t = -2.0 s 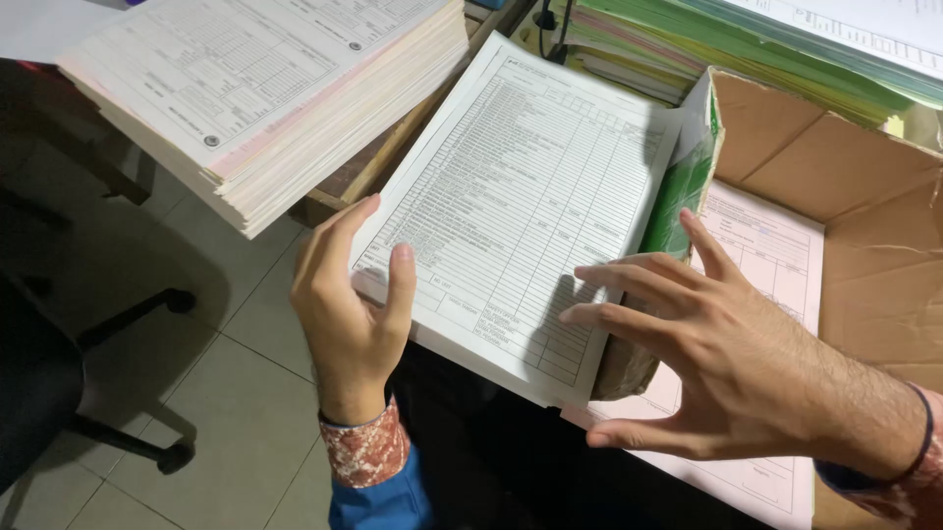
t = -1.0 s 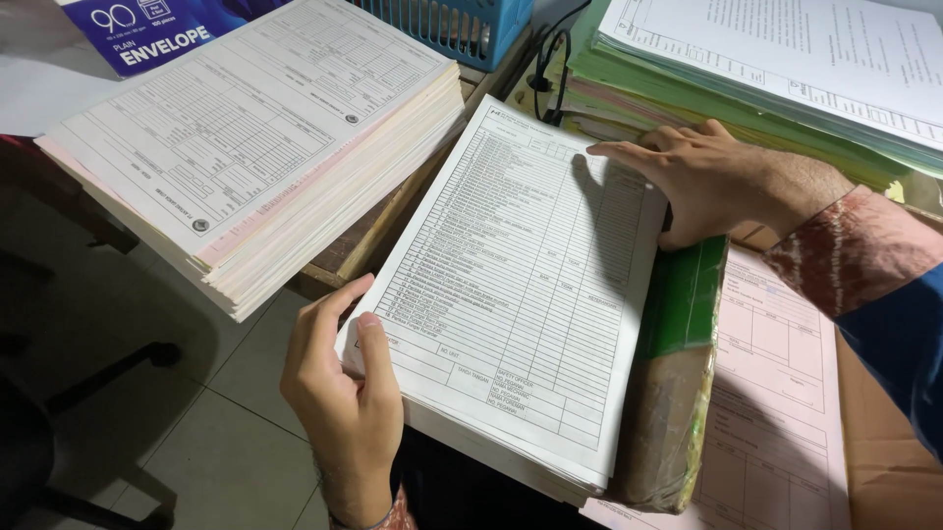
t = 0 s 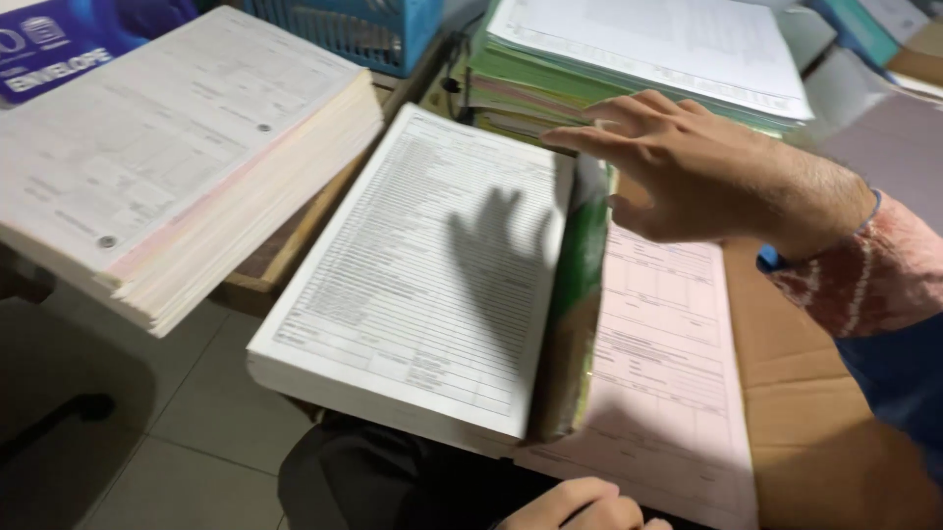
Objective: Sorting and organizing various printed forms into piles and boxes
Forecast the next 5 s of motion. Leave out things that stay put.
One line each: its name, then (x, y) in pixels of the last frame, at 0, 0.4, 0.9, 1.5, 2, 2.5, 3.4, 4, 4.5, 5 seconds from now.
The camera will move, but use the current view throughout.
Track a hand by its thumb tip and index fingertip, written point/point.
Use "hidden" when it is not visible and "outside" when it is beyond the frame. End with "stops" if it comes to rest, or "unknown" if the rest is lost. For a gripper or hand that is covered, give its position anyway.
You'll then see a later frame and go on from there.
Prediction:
pink two-part form: (648, 353) (648, 353) (676, 351) (672, 354) (667, 357) (727, 384) (703, 397) outside outside outside
right hand: (620, 203)/(544, 136) (757, 486)/(712, 402) (777, 481)/(761, 426) (788, 487)/(789, 497) (778, 494)/(773, 487) outside outside outside outside outside

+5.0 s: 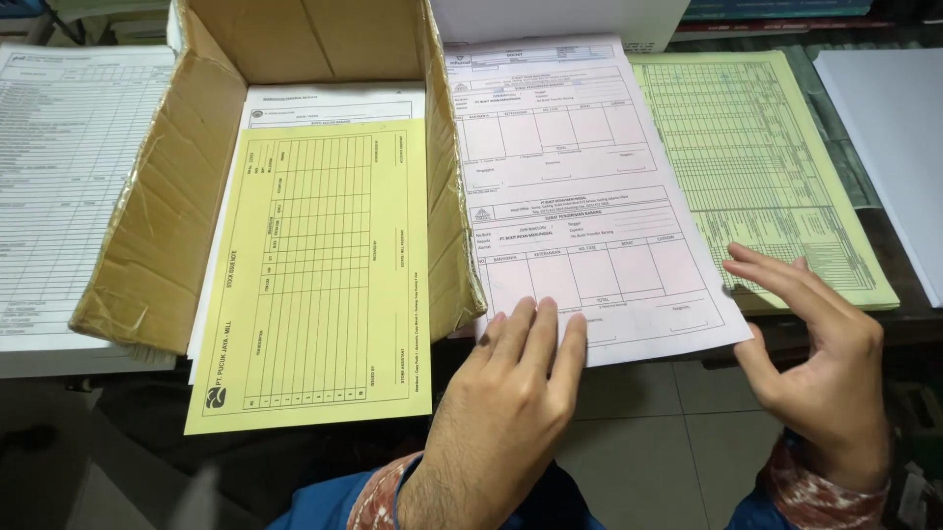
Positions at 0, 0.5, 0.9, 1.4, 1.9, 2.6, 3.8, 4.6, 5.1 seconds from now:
pink two-part form: (572, 199) (555, 177) (567, 186) stops
yellow stock issue form: (321, 265) (321, 265) (321, 265) (334, 303) (506, 296) (909, 280) (735, 202) (731, 175) (731, 175)
left hand: (548, 357)/(570, 318) (522, 323)/(533, 300) (390, 420)/(364, 360) (200, 481)/(246, 422) (324, 472)/(343, 458) (731, 344)/(804, 290) (757, 333)/(761, 305) (803, 342)/(813, 327) (327, 406)/(300, 330)
right hand: (747, 321)/(725, 267) (674, 314)/(695, 265) (660, 299)/(677, 261) (478, 285)/(452, 235) (653, 267)/(646, 244) outside (887, 341)/(915, 266) (861, 316)/(918, 278) (486, 447)/(510, 438)

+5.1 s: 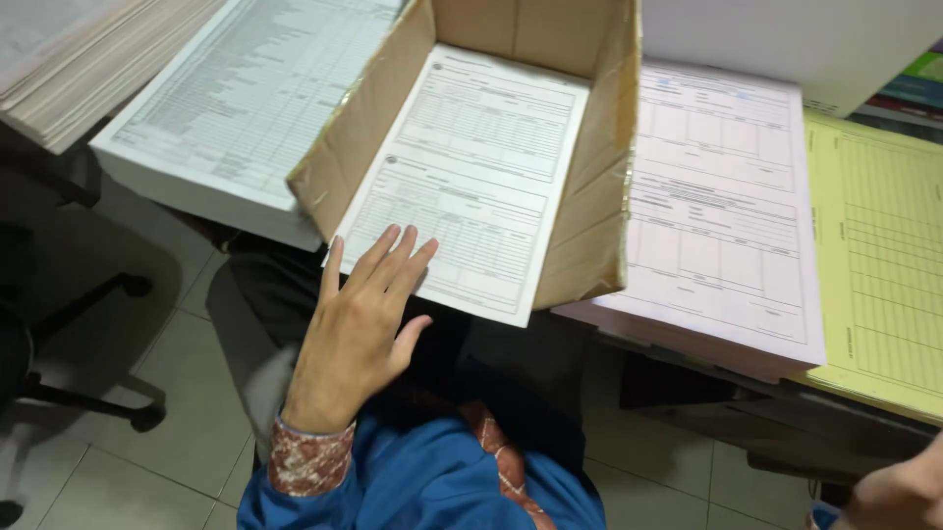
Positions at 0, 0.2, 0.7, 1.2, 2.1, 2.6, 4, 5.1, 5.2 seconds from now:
white two-part form with round logos: (471, 177) (456, 185) (454, 218) (463, 177) (275, 91) (292, 108) (276, 78) stops
pink checklist form: hidden hidden (311, 185) (311, 185) (311, 185) (311, 185) (344, 100) (768, 131) (769, 146)
left hand: (426, 321)/(439, 242) (387, 292)/(402, 262) (376, 306)/(383, 328) (384, 251)/(392, 253) (138, 154)/(157, 121) (167, 209)/(182, 98) (350, 236)/(368, 225) (722, 296)/(727, 290) (711, 298)/(720, 288)
right hand: (523, 429)/(550, 428) (716, 450)/(772, 455) (458, 342)/(449, 307) (444, 338)/(449, 288) (293, 224)/(250, 155) outside (450, 280)/(436, 197) (918, 375)/(905, 321) (911, 394)/(882, 317)

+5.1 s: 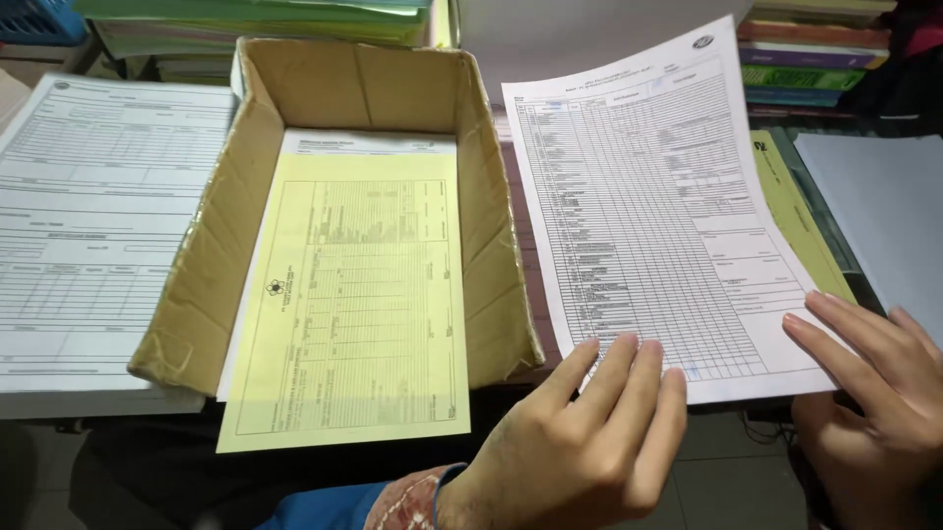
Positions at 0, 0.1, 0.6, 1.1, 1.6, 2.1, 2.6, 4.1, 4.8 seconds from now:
pink checklist form: (648, 228) (645, 235) (602, 235) (601, 225) (602, 246) stops
yellow form with flower logo: (357, 291) (357, 291) (357, 291) (357, 291) (367, 283) (371, 342) (616, 319) (763, 248) (761, 244)
left hand: (663, 398)/(662, 380) (648, 383)/(650, 364) (609, 375)/(615, 334) (586, 365)/(594, 322) (410, 452)/(402, 365) outside (454, 473)/(493, 446) (782, 416)/(766, 356) (741, 358)/(744, 354)
right hand: (816, 366)/(792, 326) (814, 380)/(773, 324) (723, 349)/(697, 305) (698, 350)/(715, 313) (702, 337)/(715, 302) (483, 267)/(412, 240) (887, 324)/(831, 288) (827, 385)/(867, 349) (913, 364)/(935, 337)

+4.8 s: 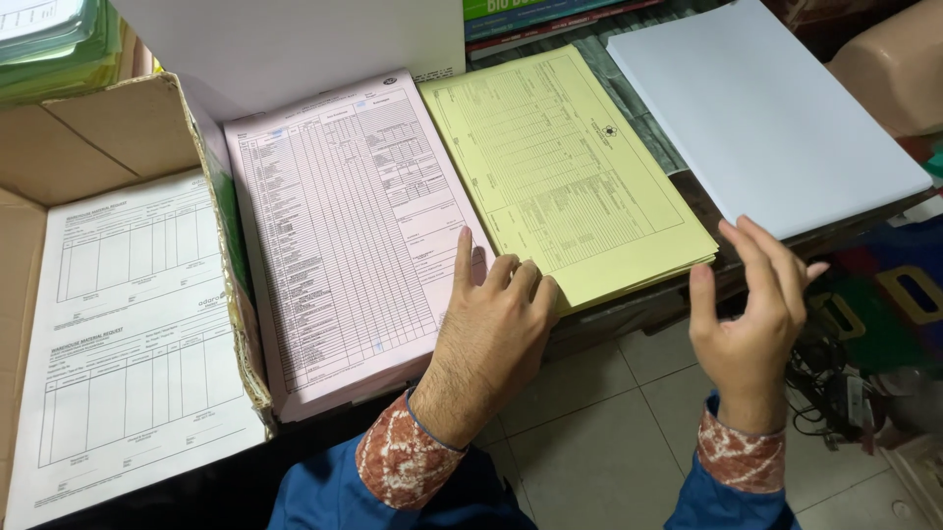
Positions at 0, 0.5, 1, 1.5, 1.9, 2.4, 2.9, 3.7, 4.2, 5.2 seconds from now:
yellow form with flower logo: (560, 174) (545, 180) (553, 193) (418, 131) stops
white material request form: (133, 336) (133, 336) (133, 336) (133, 336) (163, 388) (179, 399) (21, 377) outside outside outside
left hand: (537, 305)/(534, 301) (554, 288)/(558, 301) (556, 298)/(566, 314) (207, 454)/(115, 411) outside outside outside outside outside outside
right hand: (696, 263)/(714, 227) (553, 68)/(506, 46) (534, 72)/(497, 45) (418, 70)/(349, 38) (155, 313)/(94, 297) (92, 348)/(66, 318) outside outside outside outside

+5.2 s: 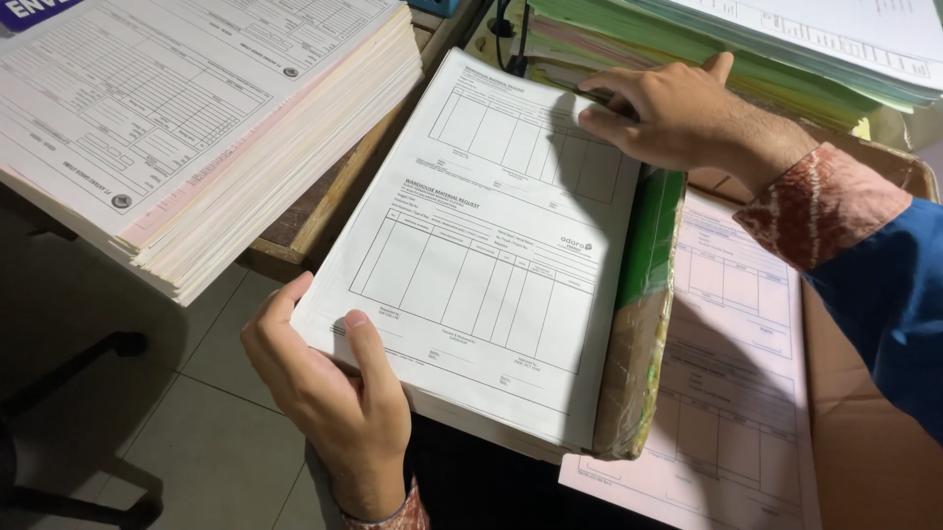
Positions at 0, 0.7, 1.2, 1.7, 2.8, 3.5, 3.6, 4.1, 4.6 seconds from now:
white material request form: (486, 243) (469, 225) (473, 234) (464, 226) stops
pink form with blue print: (722, 353) (722, 353) (722, 353) (690, 354) outside outside outside outside outside
left hand: (346, 320)/(305, 284) (555, 374)/(543, 350) unknown
right hand: (577, 121)/(584, 88) (572, 114)/(582, 88) (574, 118)/(587, 89) (736, 177)/(743, 56) outside outside outside outside outside

